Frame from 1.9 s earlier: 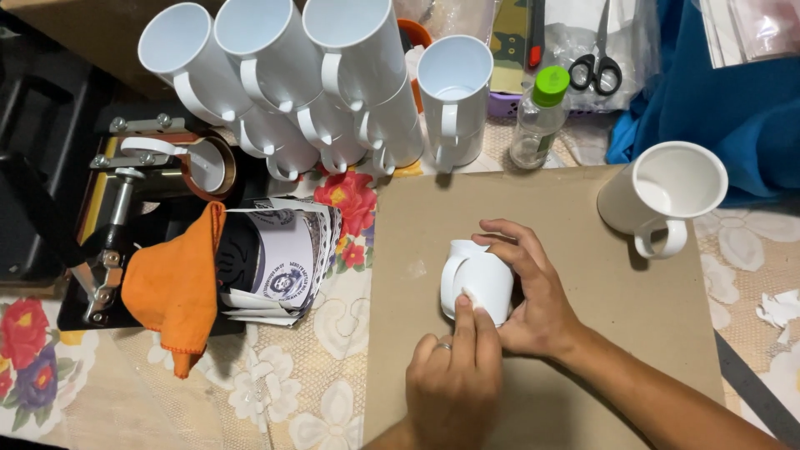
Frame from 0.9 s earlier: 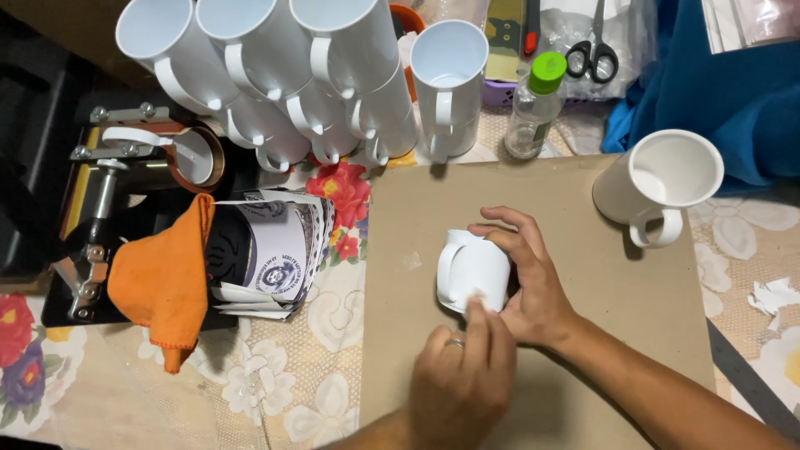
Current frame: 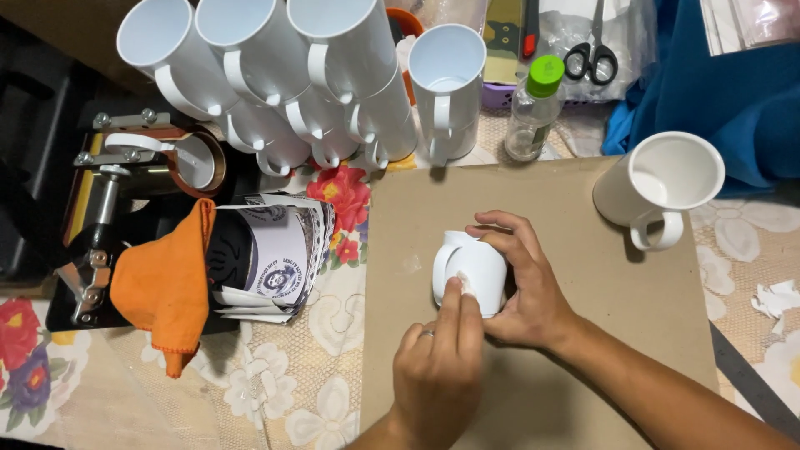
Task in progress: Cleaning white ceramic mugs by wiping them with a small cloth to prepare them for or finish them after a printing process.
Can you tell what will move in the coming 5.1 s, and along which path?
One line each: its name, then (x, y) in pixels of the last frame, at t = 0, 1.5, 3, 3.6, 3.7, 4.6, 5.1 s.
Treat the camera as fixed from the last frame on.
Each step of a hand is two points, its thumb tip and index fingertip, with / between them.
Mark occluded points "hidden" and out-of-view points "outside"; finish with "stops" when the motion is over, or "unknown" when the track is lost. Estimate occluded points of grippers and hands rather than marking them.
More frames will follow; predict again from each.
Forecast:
white ceramic mug: (471, 273) (468, 272) (471, 276) (470, 268) (470, 268) (411, 261) (411, 261)
small white wiping wad: (460, 280) (457, 274) (467, 344) (460, 321) (459, 321) (450, 321) (472, 290)
left hand: (465, 317)/(468, 301) (492, 296)/(478, 309) (453, 353)/(444, 347) (446, 333)/(439, 316) (446, 335)/(441, 312) (444, 336)/(425, 300) (423, 324)/(362, 222)
right hand: (455, 304)/(473, 240) (463, 300)/(478, 251) (455, 313)/(467, 242) (458, 310)/(475, 218) (456, 313)/(481, 218) (453, 340)/(446, 320) (484, 301)/(471, 291)

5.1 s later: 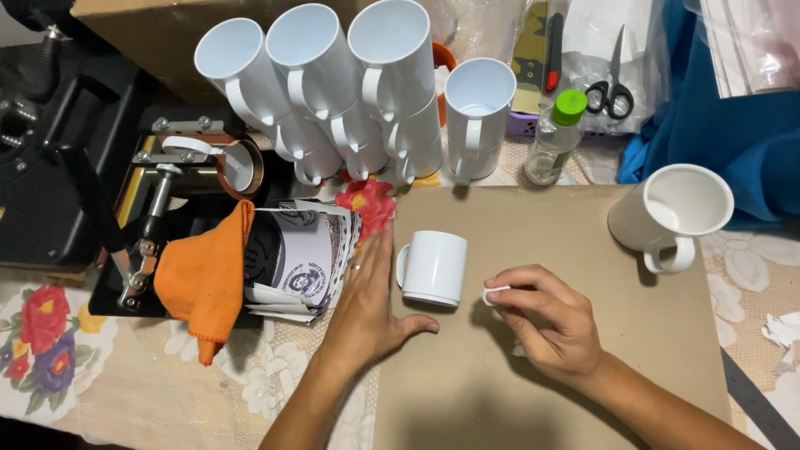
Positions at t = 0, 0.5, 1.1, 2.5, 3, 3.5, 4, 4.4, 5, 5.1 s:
white ceramic mug: (435, 267) (467, 282) (479, 289) (484, 297) stops
small white wiping wad: (494, 295) (519, 281) (485, 283) (496, 303) (497, 310) (500, 311) (493, 277) (501, 287) (494, 328) (498, 324)
left hand: (441, 331)/(389, 229) (475, 332)/(451, 220) (488, 343)/(480, 250) (485, 347)/(481, 259) stops
right hand: (504, 306)/(493, 296) (521, 295)/(526, 277) (493, 302)/(491, 291) (502, 312)/(500, 302) (494, 317)/(499, 296) (501, 319)/(506, 299) (503, 290)/(506, 275) (495, 313)/(484, 296) (506, 334)/(501, 317) (511, 331)/(507, 313)

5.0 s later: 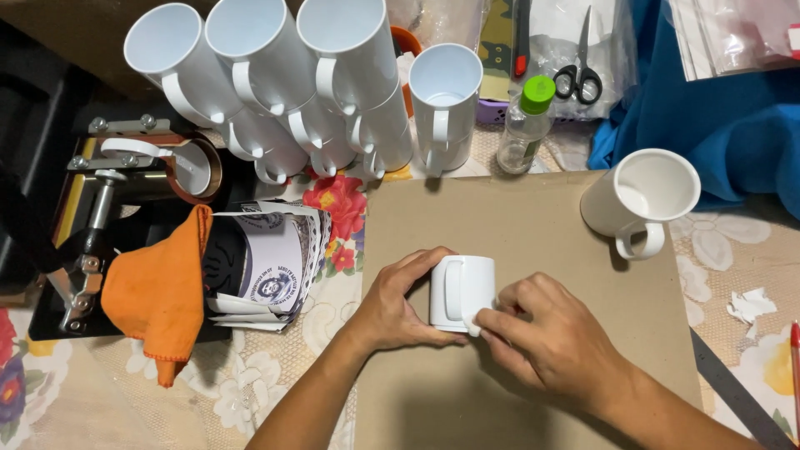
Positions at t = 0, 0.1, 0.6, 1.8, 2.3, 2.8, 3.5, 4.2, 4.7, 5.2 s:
small white wiping wad: (474, 325) (477, 321) (473, 317) (522, 308) (453, 290) (461, 299) (459, 273) (462, 299) (489, 291) (533, 230)
right hand: (485, 331)/(480, 314) (490, 327)/(486, 309) (484, 330)/(480, 313) (530, 317)/(527, 301) (469, 308)/(464, 286) (467, 314)/(462, 295) (462, 292)/(451, 280) (473, 313)/(468, 296) (503, 301)/(501, 282) (537, 243)/(540, 230)

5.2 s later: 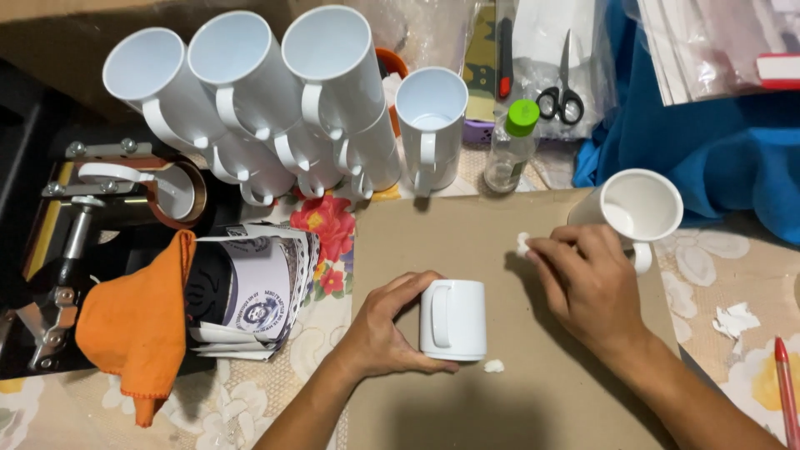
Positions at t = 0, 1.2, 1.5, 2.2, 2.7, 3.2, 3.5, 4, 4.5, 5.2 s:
small white wiping wad: (522, 245) (468, 295) (470, 295) (464, 292) (468, 311) (467, 297) (468, 293) (470, 313) (470, 306) (465, 308)
right hand: (527, 258)/(529, 245) (477, 305)/(475, 287) (479, 310)/(476, 291) (474, 308)/(473, 288) (479, 318)/(474, 298) (478, 313)/(473, 293) (481, 307)/(475, 286) (482, 322)/(475, 301) (483, 314)/(476, 294) (484, 319)/(472, 301)

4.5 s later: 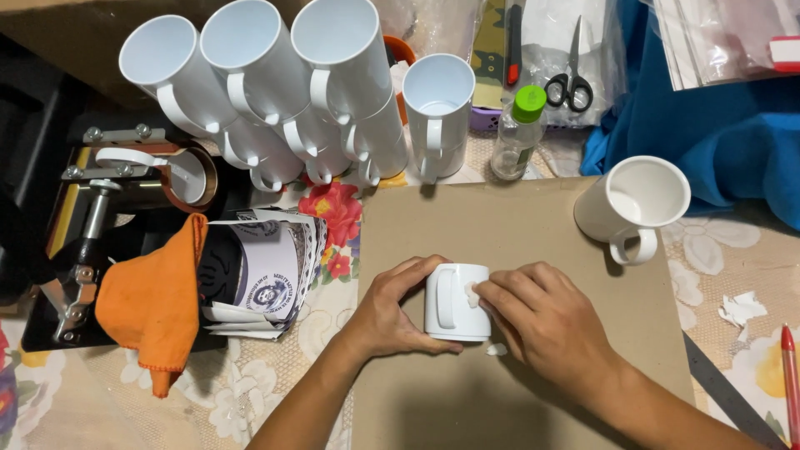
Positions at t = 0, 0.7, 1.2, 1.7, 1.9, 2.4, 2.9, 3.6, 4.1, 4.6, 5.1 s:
small white wiping wad: (472, 295) (468, 297) (494, 228) (485, 391) (499, 337) (476, 328) (482, 357) (477, 338) (480, 348) (475, 302) (478, 312)
right hand: (486, 303)/(478, 283) (487, 308)/(475, 290) (507, 233)/(502, 224) (494, 382)/(487, 373) (515, 343)/(504, 328) (489, 340)/(480, 319) (493, 363)/(487, 348) (489, 346)/(480, 325) (491, 353)/(484, 337) (490, 312)/(479, 305) (490, 314)/(480, 302)

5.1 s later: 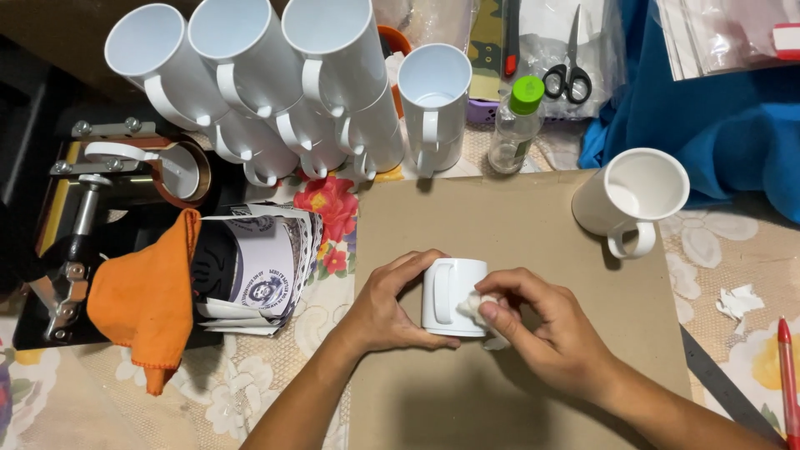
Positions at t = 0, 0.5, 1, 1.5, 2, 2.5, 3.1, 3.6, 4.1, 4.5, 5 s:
small white wiping wad: (475, 307) (478, 275) (464, 284) (465, 280) (466, 288) (464, 323) (467, 290) (465, 332) (473, 290) (467, 267) (473, 273)
right hand: (487, 309)/(477, 297) (488, 270)/(485, 265) (477, 285)/(468, 282) (468, 312)/(461, 291) (482, 306)/(474, 300) (492, 322)/(470, 327) (491, 302)/(477, 301) (482, 344)/(475, 332) (488, 296)/(475, 298) (494, 285)/(475, 280) (498, 288)/(478, 283)

